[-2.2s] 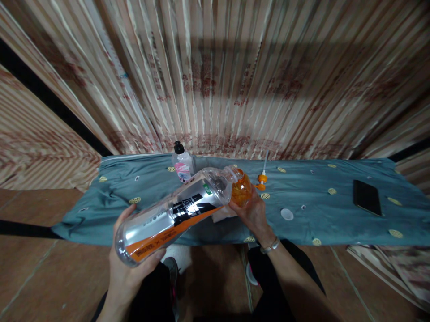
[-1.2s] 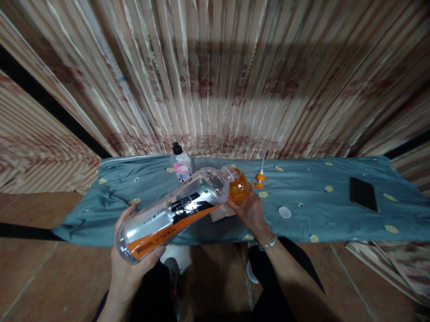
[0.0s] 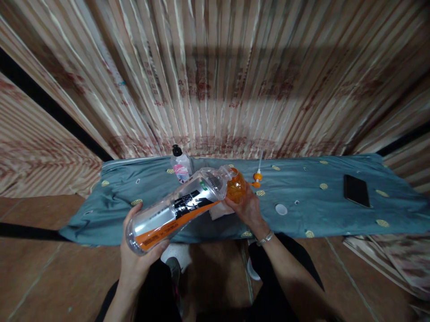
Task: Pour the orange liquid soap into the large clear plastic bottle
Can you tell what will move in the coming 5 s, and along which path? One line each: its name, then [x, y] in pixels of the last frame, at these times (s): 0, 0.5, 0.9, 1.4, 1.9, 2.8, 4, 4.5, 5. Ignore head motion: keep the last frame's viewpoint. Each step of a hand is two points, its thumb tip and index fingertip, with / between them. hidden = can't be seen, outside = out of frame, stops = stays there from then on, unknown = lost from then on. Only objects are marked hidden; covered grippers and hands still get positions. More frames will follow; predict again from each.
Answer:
large clear plastic bottle with silver and orange label: [177, 209] [177, 208] [181, 204] [185, 198] [184, 201] [184, 204] [180, 206] stops
left hand: [165, 234]/[140, 206] [165, 235]/[140, 206] [168, 234]/[144, 204] [174, 227]/[149, 198] [174, 230]/[149, 201] [174, 230]/[148, 200] [172, 231]/[141, 200] stops

